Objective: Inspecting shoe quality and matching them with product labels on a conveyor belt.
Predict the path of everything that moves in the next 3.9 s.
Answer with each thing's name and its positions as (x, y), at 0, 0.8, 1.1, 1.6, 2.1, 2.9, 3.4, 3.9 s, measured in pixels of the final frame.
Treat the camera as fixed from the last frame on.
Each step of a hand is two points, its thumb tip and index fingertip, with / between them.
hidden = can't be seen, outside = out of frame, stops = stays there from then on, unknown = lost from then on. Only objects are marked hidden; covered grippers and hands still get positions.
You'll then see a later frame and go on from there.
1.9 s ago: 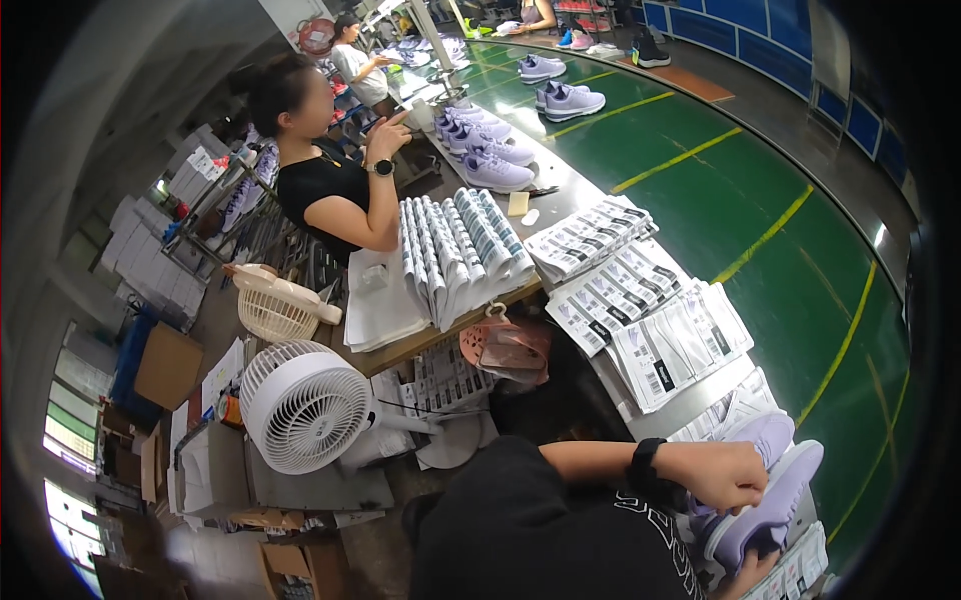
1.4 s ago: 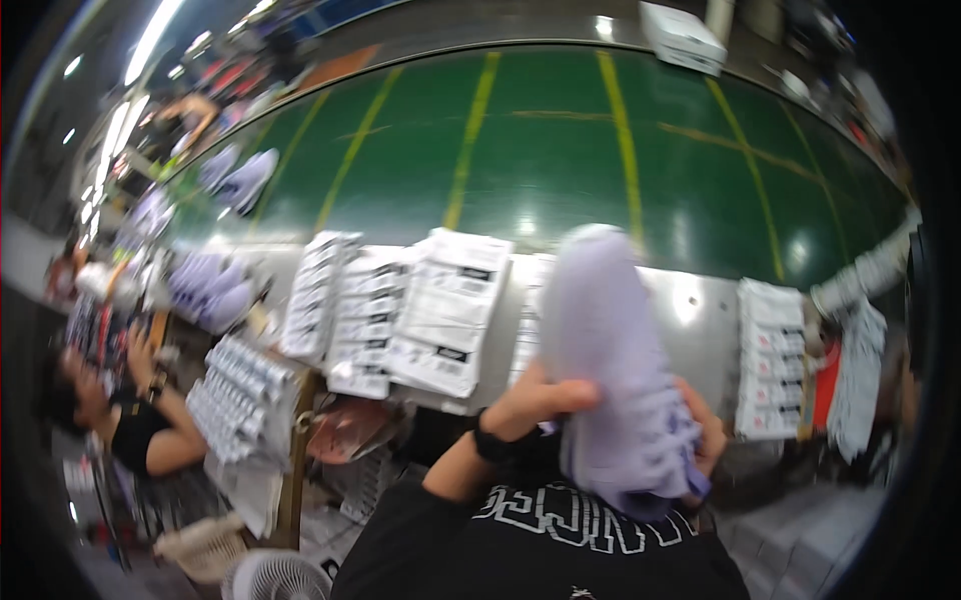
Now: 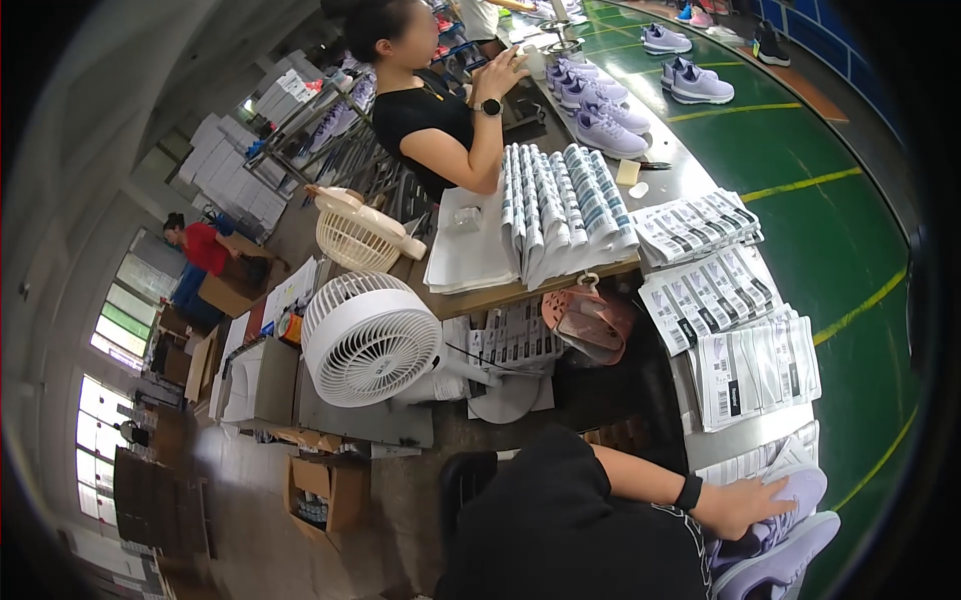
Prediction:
lavender sneaker: (781, 505) (757, 502) (754, 490) (763, 500) (763, 512) (766, 499) (769, 506) (755, 503)
lavender sneaker: (781, 558) (789, 554) (790, 552) (800, 549) (804, 552) (807, 540) (788, 548) (778, 575)
left hand: (737, 527)/(787, 502) (721, 509)/(778, 498) (722, 503)/(777, 477) (734, 512)/(789, 489) (752, 501)/(801, 497) (743, 492)/(781, 504) (742, 500)/(787, 504) (721, 505)/(772, 466)
right hand: (744, 599)/(770, 589) (728, 575)/(777, 562) (726, 569)/(776, 556) (736, 575)/(790, 552) (754, 582)/(797, 547) (758, 579)/(793, 546) (725, 587)/(771, 571) outside

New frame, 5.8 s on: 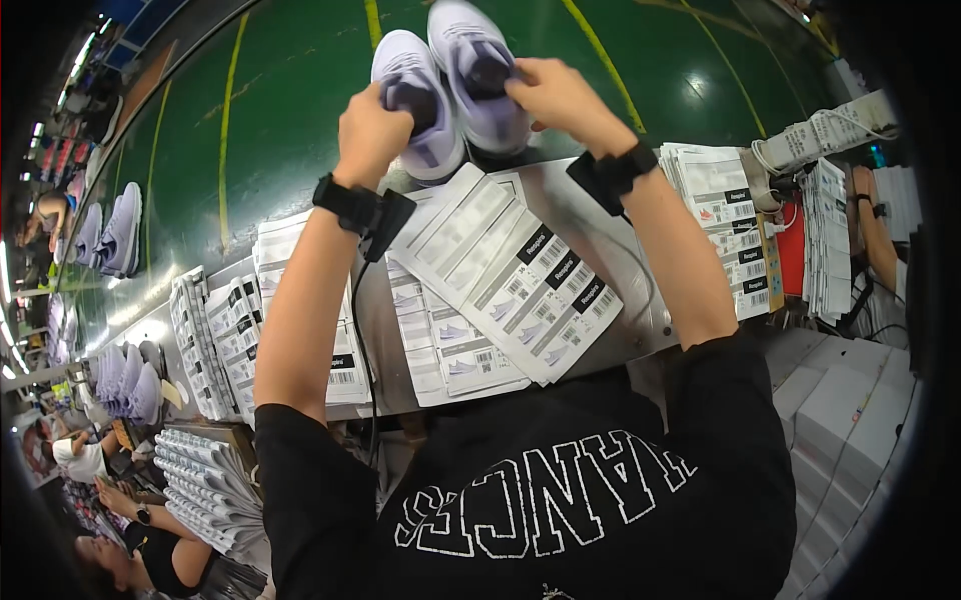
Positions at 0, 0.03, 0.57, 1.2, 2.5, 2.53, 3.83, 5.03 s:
lavender sneaker: (416, 105) (418, 108) (489, 94) stops
lavender sneaker: (478, 78) (482, 84) (553, 82) stops
banded stack of label sheets: (506, 274) (506, 274) (487, 286) (469, 290) hidden hidden hidden hidden
banded stack of label sheets: (339, 337) (339, 337) (320, 297) (299, 292) (492, 287) (491, 276) stops
barcode product label: hidden hidden hidden hidden (764, 256) (761, 253) (597, 43) (686, 61)
left hand: (403, 108)/(402, 79) (405, 115)/(400, 87) (279, 325)/(262, 308) (268, 317)/(259, 305) (485, 327)/(458, 267) (505, 346)/(483, 266) (535, 204)/(560, 211) (510, 197)/(525, 210)
right hand: (535, 83)/(525, 79) (528, 90)/(522, 86) (556, 316)/(550, 280) (531, 352)/(524, 311) (765, 278)/(764, 273) (744, 285)/(750, 275) (588, 49)/(604, 60) (547, 151)/(536, 152)

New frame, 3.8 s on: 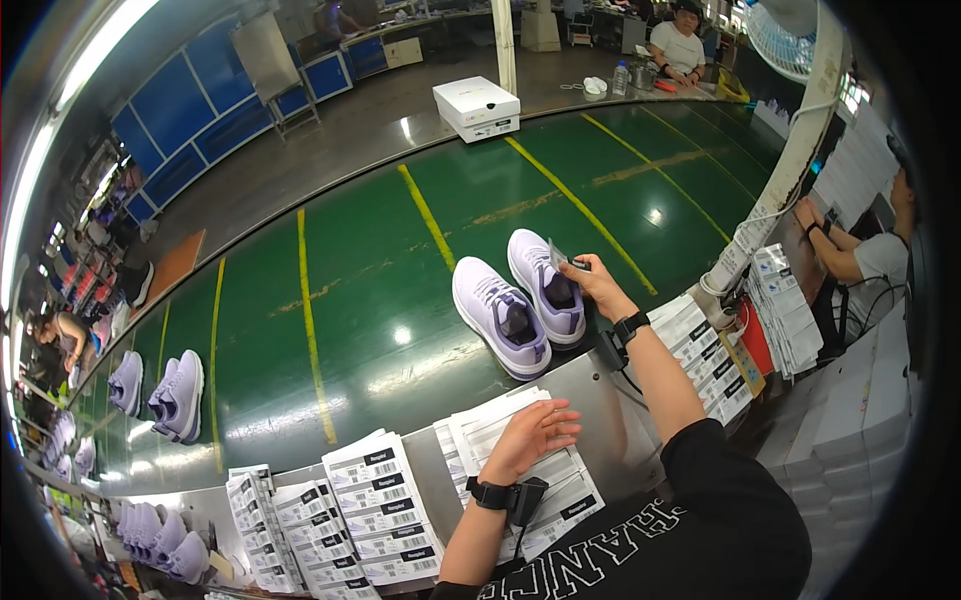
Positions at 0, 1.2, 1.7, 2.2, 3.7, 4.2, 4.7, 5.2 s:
barcode product label: (568, 261) (637, 249) stops
left hand: (549, 406)/(568, 405) (530, 406)/(543, 412) (554, 429)/(556, 433) (609, 452)/(613, 434) (600, 454)/(606, 447) (604, 450)/(609, 443) (536, 484)/(542, 484) (223, 449)/(214, 430)
right hand: (562, 265)/(574, 263) (549, 361)/(540, 363) (553, 355)/(548, 359) (559, 354)/(554, 353) (537, 370)/(534, 373) (541, 367)/(536, 371) (555, 361)/(550, 365) (569, 358)/(560, 359)

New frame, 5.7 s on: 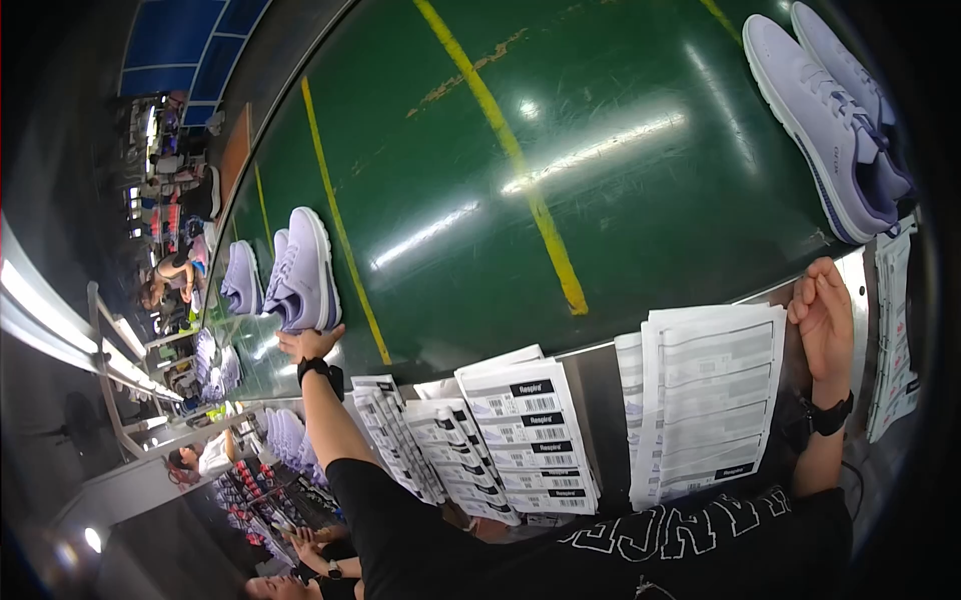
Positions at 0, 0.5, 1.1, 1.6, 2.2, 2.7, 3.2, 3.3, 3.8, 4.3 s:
lavender sneaker: (282, 273) (288, 261) (662, 444) (659, 514) (657, 533) (657, 533) (657, 533) (657, 533) (683, 493) (686, 491)
lavender sneaker: (309, 270) (321, 256) (716, 530) (743, 547) (725, 544) (775, 546) (743, 516) (737, 491) (754, 479) (757, 487)
left hand: (346, 327)/(317, 328) (341, 301)/(317, 295) (628, 582)/(627, 557) (682, 587)/(681, 569) (686, 574)/(656, 571) (713, 580)/(707, 556) (709, 561)/(720, 553) (656, 595)/(669, 585) (653, 529)/(687, 496) (677, 510)/(681, 468)
right hand: (822, 279)/(812, 272) (819, 269)/(808, 263) (698, 589)/(769, 462) (717, 590)/(790, 496) (727, 568)/(771, 459) (730, 592)/(815, 513) (736, 533)/(793, 440) (735, 525)/(780, 434) (763, 502)/(793, 452) (770, 493)/(782, 462)

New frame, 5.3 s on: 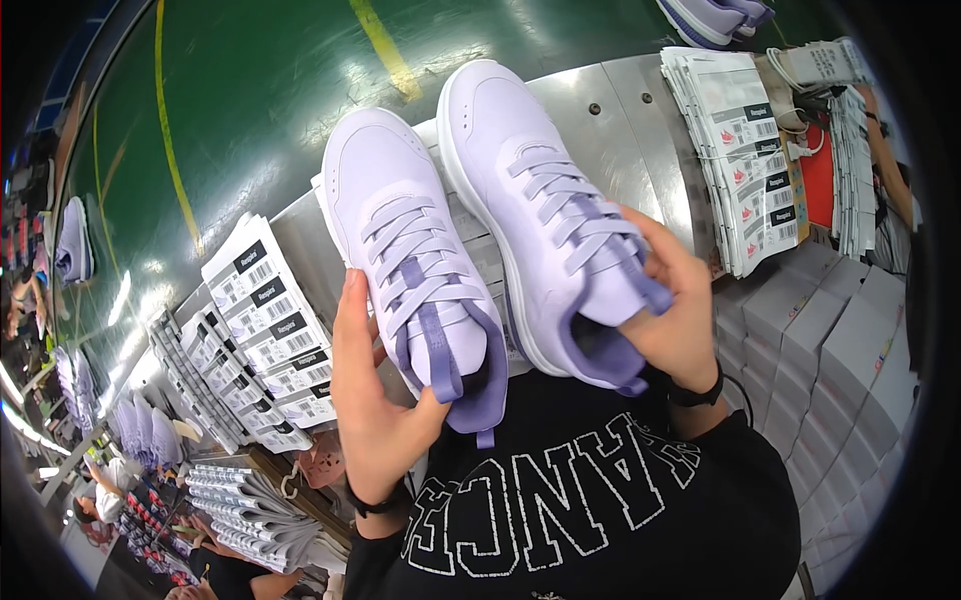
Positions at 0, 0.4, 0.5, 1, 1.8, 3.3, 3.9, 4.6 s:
lavender sneaker: (413, 270) (412, 311) (423, 314) (512, 354) (304, 204) outside stops
lavender sneaker: (544, 225) (556, 280) (562, 271) (722, 162) (580, 136) outside stops
banded stack of label sheets: hidden hidden hidden hidden hidden (450, 259) (439, 253) (419, 244)
barcode product label: hidden hidden hidden hidden hidden (468, 276) (479, 323) (498, 327)
left hand: (444, 371)/(362, 279) (420, 375)/(361, 286) (411, 369)/(358, 283) (429, 403)/(415, 274) (357, 131)/(357, 74) (315, 386)/(269, 359) (435, 378)/(380, 327) (436, 362)/(414, 343)
right hand: (604, 292)/(608, 208) (673, 288)/(638, 215) (692, 287)/(661, 215) (748, 257)/(746, 224) (637, 167)/(599, 122) (551, 271)/(549, 244) (539, 290)/(523, 263) (576, 368)/(573, 356)

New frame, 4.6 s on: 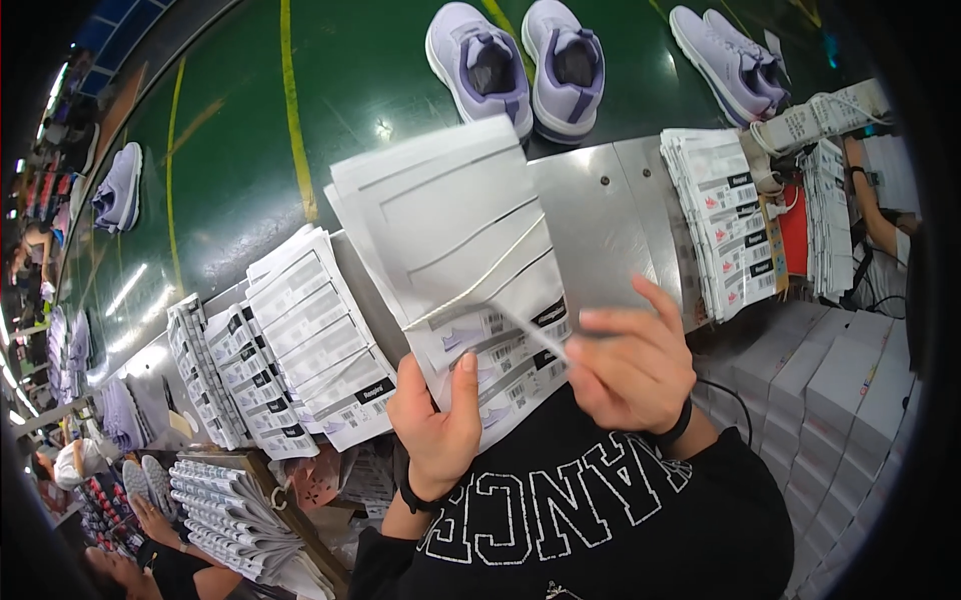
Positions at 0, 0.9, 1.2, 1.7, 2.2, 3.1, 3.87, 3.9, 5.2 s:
banded stack of label sheets: (458, 277) (442, 335) (504, 331) (515, 332) (483, 290) stops
barcode product label: (526, 330) (651, 53) stops
left hand: (469, 364)/(451, 348) (456, 440)/(443, 420) (474, 424)/(472, 406) (458, 372)/(454, 345) (511, 298)/(507, 264) (489, 232)/(516, 210) (492, 226)/(518, 208) (493, 227)/(519, 209) (152, 225)/(124, 201)
right hand: (585, 363)/(583, 350) (624, 75)/(653, 29) (526, 322)/(527, 243) (581, 268)/(590, 228) (523, 225)/(524, 192) (564, 162)/(553, 164) (563, 159)/(545, 160) (564, 159)/(547, 160) (594, 176)/(554, 177)

